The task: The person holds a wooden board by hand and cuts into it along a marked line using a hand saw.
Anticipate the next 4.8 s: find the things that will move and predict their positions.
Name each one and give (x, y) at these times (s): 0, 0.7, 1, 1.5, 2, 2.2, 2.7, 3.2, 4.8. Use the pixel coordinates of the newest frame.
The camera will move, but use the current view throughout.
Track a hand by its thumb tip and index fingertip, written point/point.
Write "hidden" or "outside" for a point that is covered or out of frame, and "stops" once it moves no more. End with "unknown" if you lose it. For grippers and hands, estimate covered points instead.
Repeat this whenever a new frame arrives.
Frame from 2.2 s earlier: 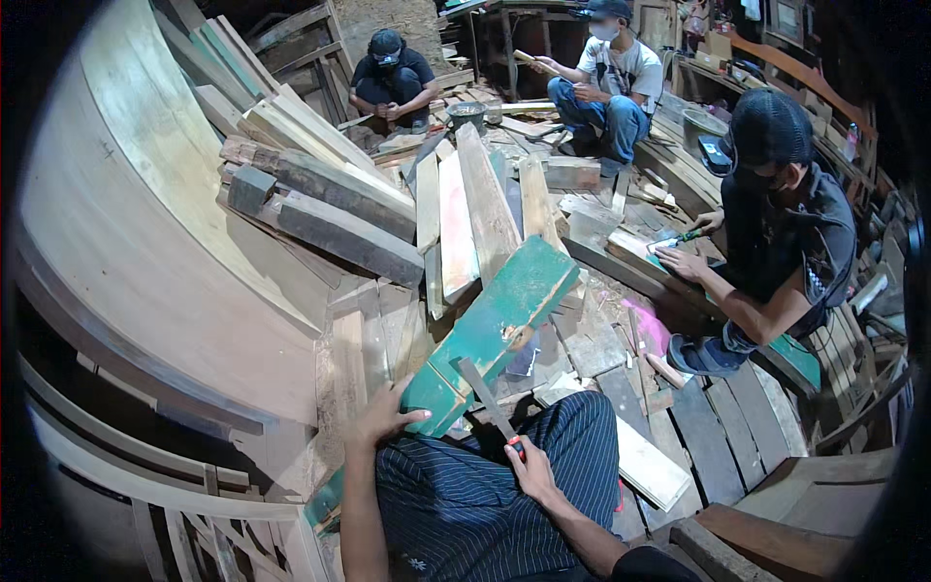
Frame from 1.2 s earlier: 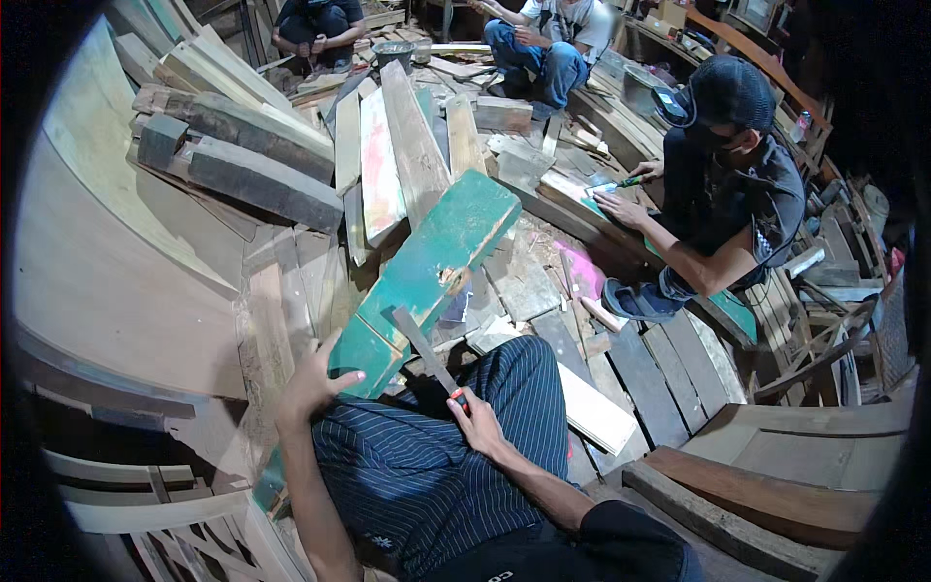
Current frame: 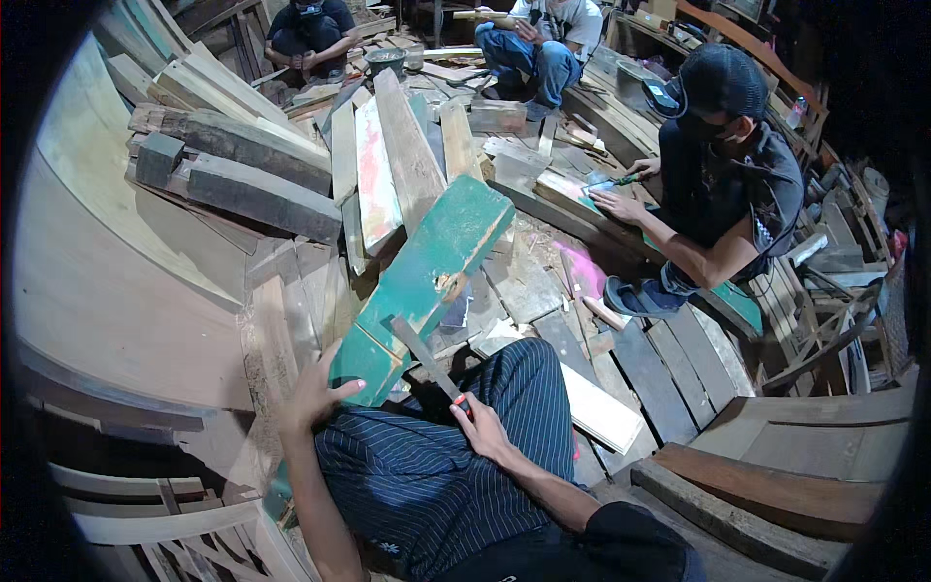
flat metal file with red and black handle: (433, 368) (454, 360) (449, 357) (437, 367) stops
left hand: (363, 389)/(342, 339) (351, 349)/(245, 304) (350, 366)/(207, 330) (333, 384)/(295, 346) (338, 385)/(304, 344) stops

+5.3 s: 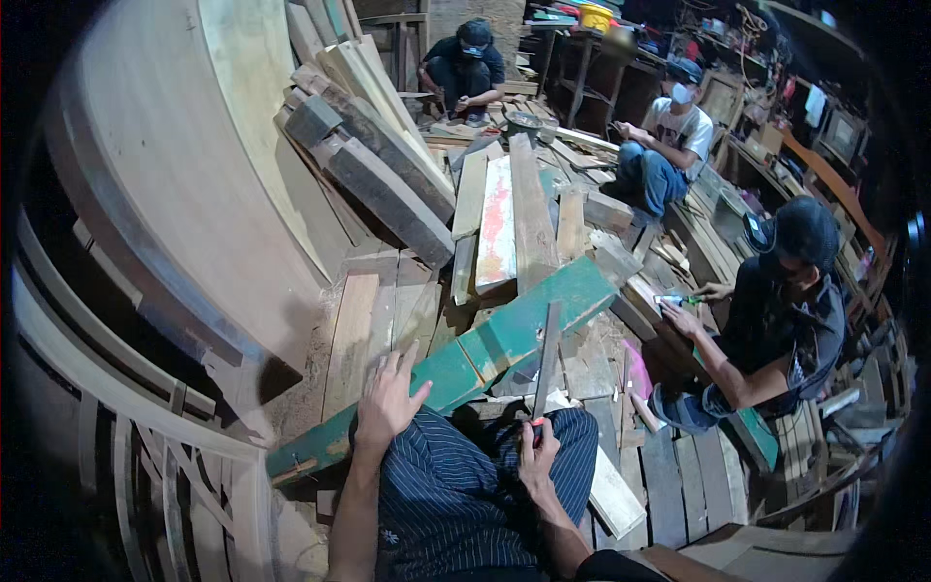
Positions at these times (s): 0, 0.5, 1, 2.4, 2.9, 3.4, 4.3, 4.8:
flat metal file with red and black handle: (545, 372) (520, 404) stops
left hand: (428, 384)/(411, 343) (428, 381)/(412, 342) (424, 385)/(408, 347) (437, 542)/(108, 415) unknown
right hand: (525, 423)/(528, 426) (519, 450)/(525, 452) (513, 454)/(525, 446) stops

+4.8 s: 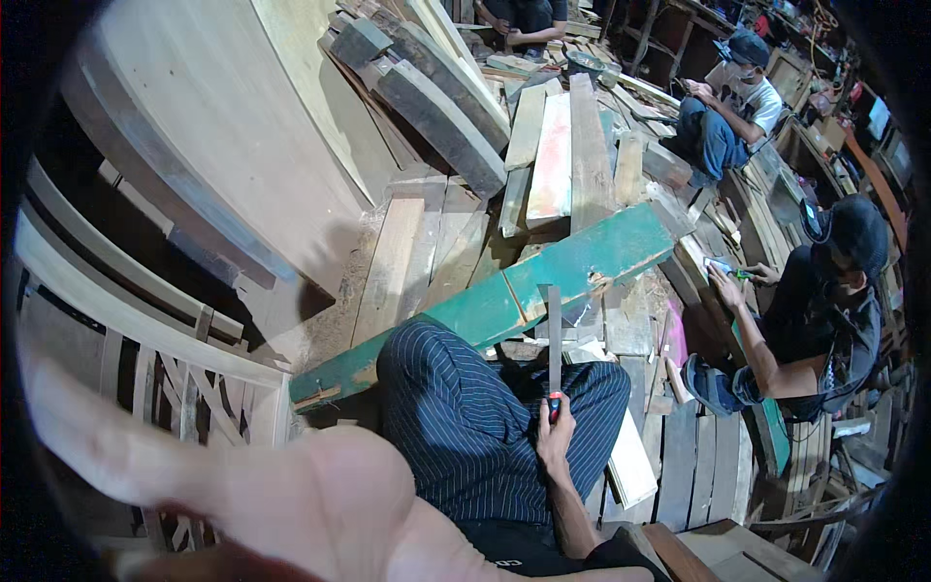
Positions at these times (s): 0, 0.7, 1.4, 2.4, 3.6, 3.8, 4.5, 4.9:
flat metal file with red and black handle: (554, 352) (554, 351) (567, 355) (564, 309) (573, 303) (563, 279) (568, 295) (568, 274)
right hand: (546, 401)/(554, 393) (545, 402)/(553, 392) (569, 414)/(585, 398) (578, 373)/(594, 341) (597, 376)/(605, 333) (580, 334)/(590, 299) (588, 363)/(597, 325) (575, 328)/(589, 302)

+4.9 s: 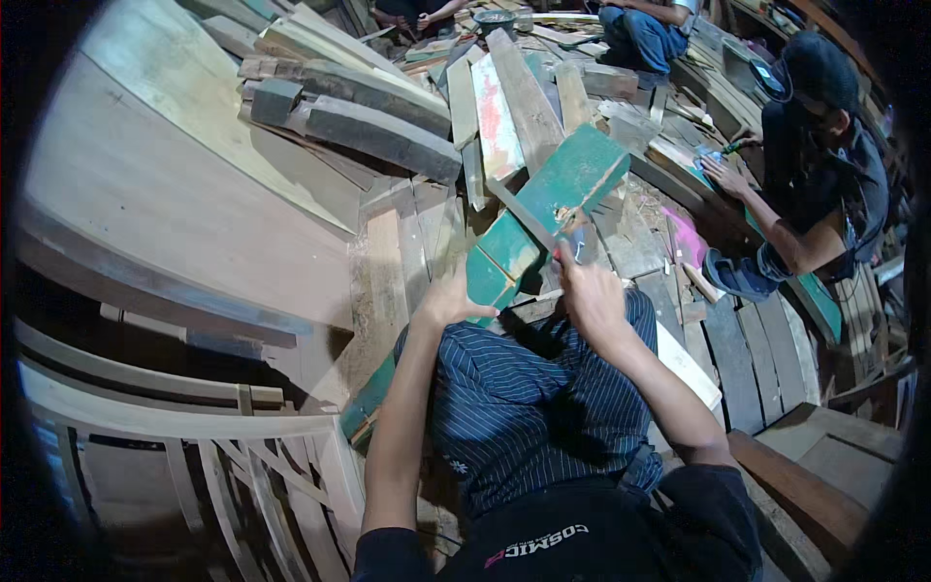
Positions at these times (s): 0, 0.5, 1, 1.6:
flat metal file with red and black handle: (532, 226) (547, 271) (555, 258) (559, 278)
right hand: (561, 274)/(564, 243) (586, 328)/(589, 294) (597, 318)/(601, 281) (599, 338)/(602, 301)

